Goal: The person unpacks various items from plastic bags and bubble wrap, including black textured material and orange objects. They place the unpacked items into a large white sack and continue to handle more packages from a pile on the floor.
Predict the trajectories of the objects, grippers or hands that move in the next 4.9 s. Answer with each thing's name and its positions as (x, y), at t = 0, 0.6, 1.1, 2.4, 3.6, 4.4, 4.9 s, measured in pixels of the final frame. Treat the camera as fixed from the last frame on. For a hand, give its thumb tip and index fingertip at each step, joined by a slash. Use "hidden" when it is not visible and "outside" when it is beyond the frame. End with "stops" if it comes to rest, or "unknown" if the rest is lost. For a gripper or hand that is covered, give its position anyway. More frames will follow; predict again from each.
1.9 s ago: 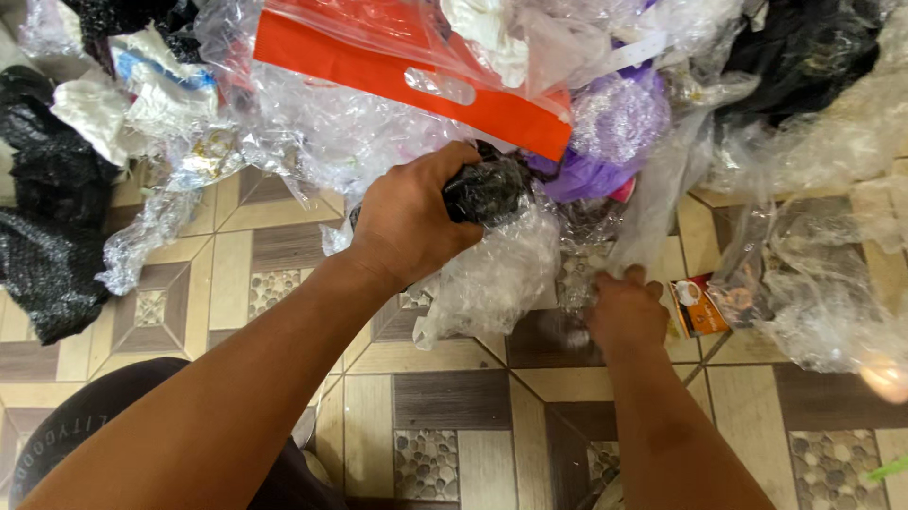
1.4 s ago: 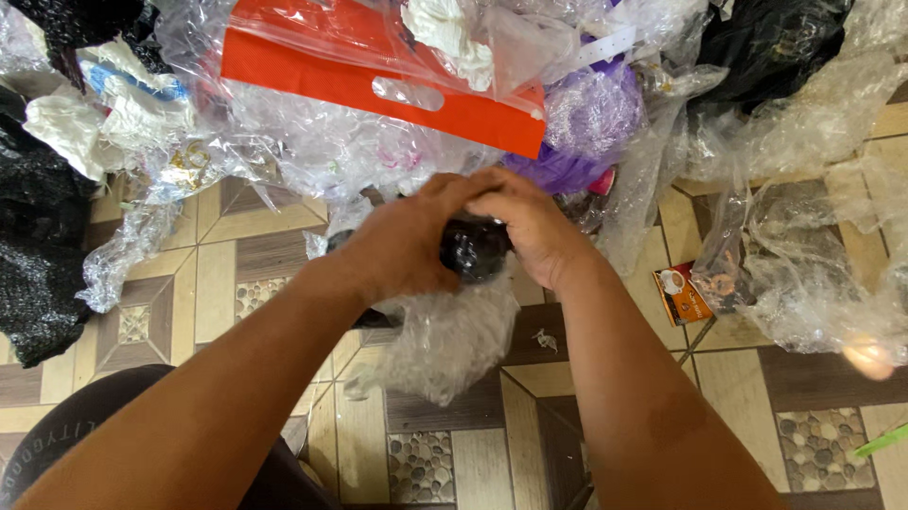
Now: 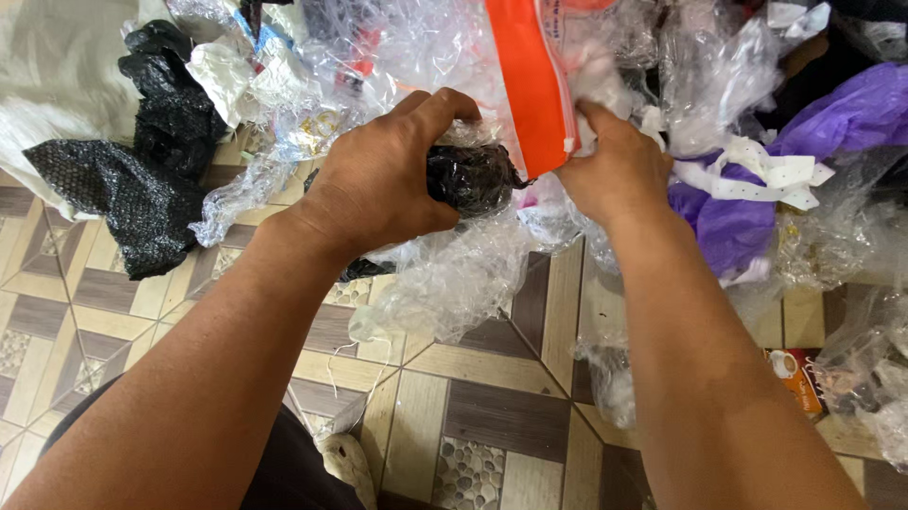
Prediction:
black plastic and bubble wrap package with white label: (465, 180) (461, 202) (471, 251) (422, 201) outside hidden hidden
crumpled clear bubble wrap: (451, 276) (415, 292) (401, 324) (392, 280) (9, 491) hidden hidden
large clear plastic sheet: (418, 64) (418, 64) (418, 64) (351, 113) hidden hidden hidden
clear bag with orange handle strip: (536, 78) (496, 77) (454, 50) hidden hidden hidden hidden
left hand: (449, 221)/(468, 116) (452, 229)/(477, 163) (450, 266)/(496, 212) (407, 217)/(407, 192) unknown
right hand: (543, 159)/(582, 96) (528, 161)/(575, 7) (535, 137)/(530, 83) (474, 156)/(391, 86) unknown

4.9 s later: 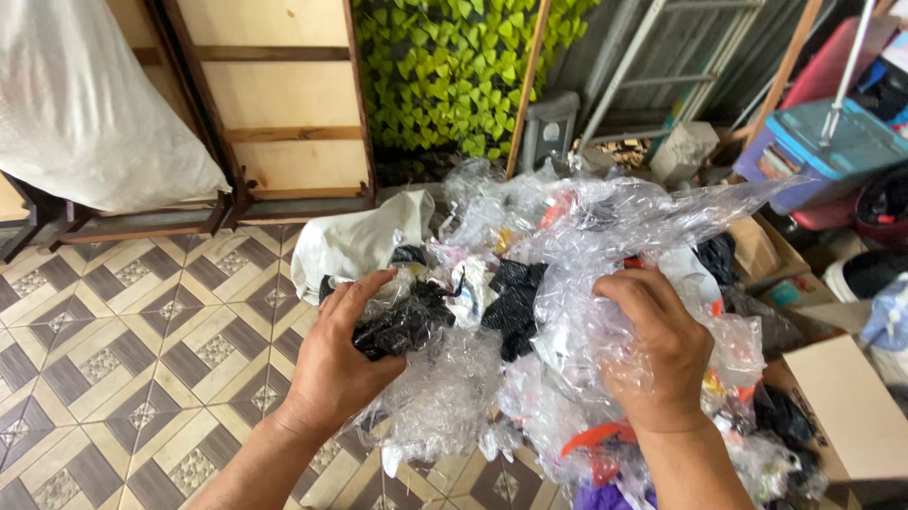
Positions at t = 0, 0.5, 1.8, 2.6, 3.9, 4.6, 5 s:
black plastic and bubble wrap package with white label: (402, 322) (238, 268) outside outside outside outside outside
crumpled clear bubble wrap: (440, 394) (238, 327) outside outside outside outside outside
large clear plastic sheet: (610, 269) (420, 210) (99, 37) outside outside outside outside
left hand: (400, 358)/(393, 266) (238, 307)/(225, 216) outside outside outside outside outside
right hand: (606, 318)/(602, 281) (430, 263)/(414, 227) (118, 89)/(90, 61) outside outside outside outside

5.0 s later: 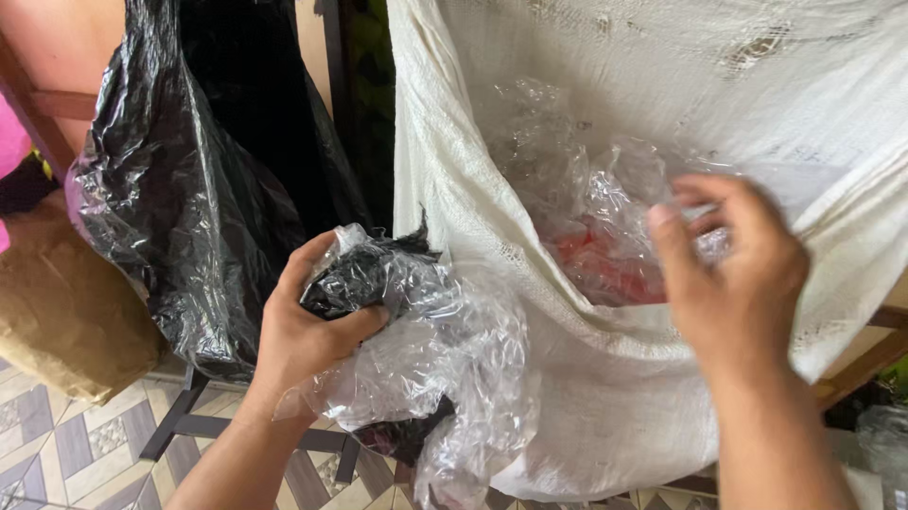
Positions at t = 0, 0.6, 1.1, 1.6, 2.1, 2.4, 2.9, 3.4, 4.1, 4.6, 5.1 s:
black plastic and bubble wrap package with white label: (362, 283) (550, 221) (523, 264) (531, 296) (503, 193) (566, 223) (501, 243) (646, 398) outside outside outside
crumpled clear bubble wrap: (447, 361) (793, 226) (644, 227) (766, 194) hidden hidden hidden hidden hidden hidden hidden
left hand: (387, 310)/(344, 235) (648, 148)/(596, 26) (538, 166)/(502, 186) (560, 192)/(569, 179) (398, 129)/(438, 129) (462, 122)/(471, 130) (355, 161)/(390, 140) (556, 416)/(562, 336) outside outside/(646, 501) outside/(604, 466)
right hand: (657, 215)/(683, 192) (746, 213)/(785, 67) (642, 247)/(681, 206) (595, 246)/(562, 143) (643, 189)/(630, 168) (517, 271)/(491, 188) (638, 239)/(630, 218) (741, 473)/(794, 495) outside outside outside

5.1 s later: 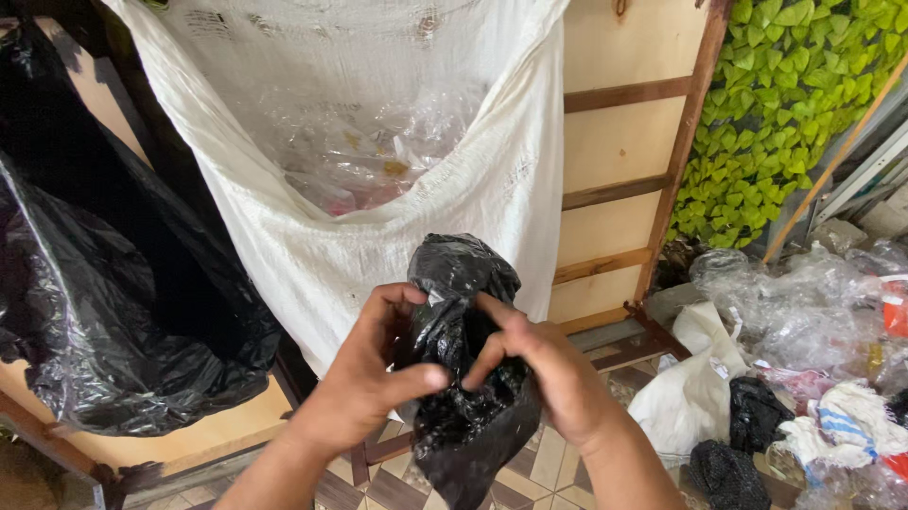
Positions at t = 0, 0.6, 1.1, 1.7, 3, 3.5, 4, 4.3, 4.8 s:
black plastic and bubble wrap package with white label: (465, 361) (414, 393) (457, 391) (495, 415) (479, 402) (482, 395) (479, 389) (489, 367) (457, 382)
left hand: (442, 376)/(423, 301) (387, 328)/(411, 321) (420, 311)/(430, 319) (453, 354)/(444, 331) (451, 333)/(454, 312) (458, 317)/(455, 306) (450, 287)/(456, 285) (437, 336)/(426, 276) (425, 296)/(443, 287)
right hand: (512, 335)/(480, 369) (433, 337)/(441, 317) (505, 320)/(516, 293) (562, 321)/(550, 297) (492, 338)/(482, 308) (485, 321)/(484, 290) (505, 316)/(496, 290) (548, 277)/(536, 267) (465, 301)/(466, 276)

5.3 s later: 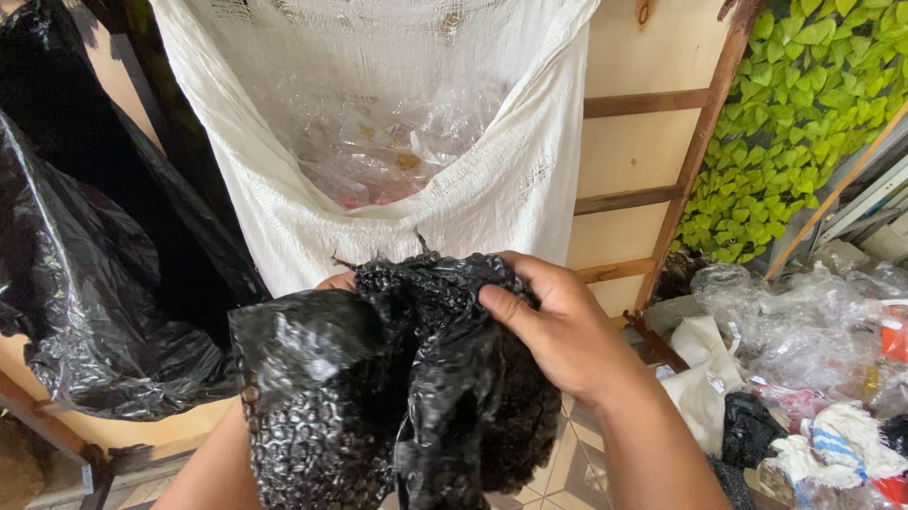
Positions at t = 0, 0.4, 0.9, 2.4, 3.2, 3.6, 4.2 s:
black plastic and bubble wrap package with white label: (418, 375) (461, 353) (429, 363) (367, 339) (428, 243) (426, 256) (356, 165)
left hand: (389, 295)/(416, 267) (383, 310)/(379, 256) (373, 289)/(388, 271) (300, 348)/(280, 243) (336, 280)/(288, 229) (327, 261)/(325, 249) (347, 240)/(315, 185)
right hand: (482, 286)/(486, 262) (517, 246)/(507, 264) (468, 288)/(475, 270) (446, 260)/(438, 223) (491, 209)/(493, 205) (522, 191)/(477, 209) (460, 142)/(427, 148)

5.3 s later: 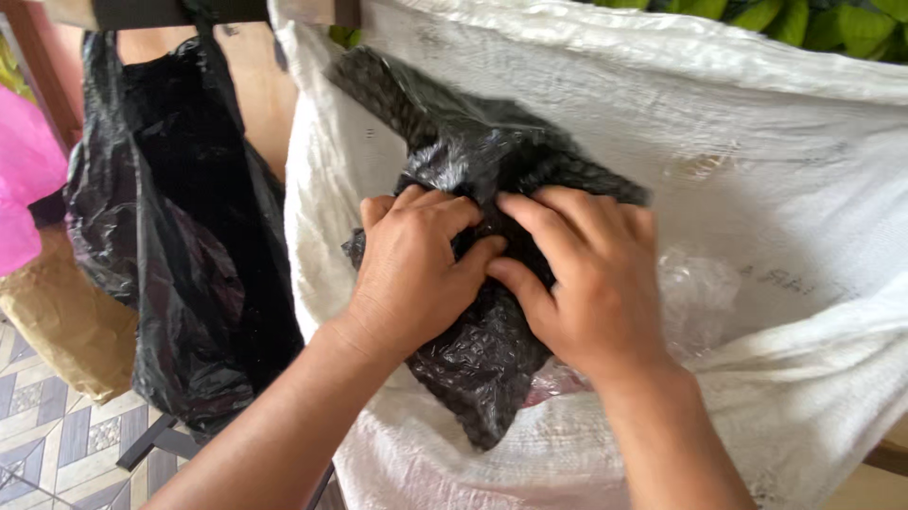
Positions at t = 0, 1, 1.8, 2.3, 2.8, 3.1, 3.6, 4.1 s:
black plastic and bubble wrap package with white label: (480, 248) (498, 293) (504, 275) (514, 249) (525, 241) (512, 259) (502, 284) (491, 281)
left hand: (490, 246)/(480, 236) (495, 274)/(486, 240) (494, 272)/(487, 232) (472, 249)/(460, 214) (421, 227)/(431, 192) (509, 249)/(488, 249) (508, 227)/(499, 200) (511, 218)/(492, 211)
right hand: (505, 255)/(521, 202) (555, 241)/(556, 227) (528, 233)/(535, 226) (583, 200)/(579, 200) (634, 195)/(626, 187) (561, 205)/(556, 202) (536, 220)/(534, 218) (523, 217)/(532, 202)

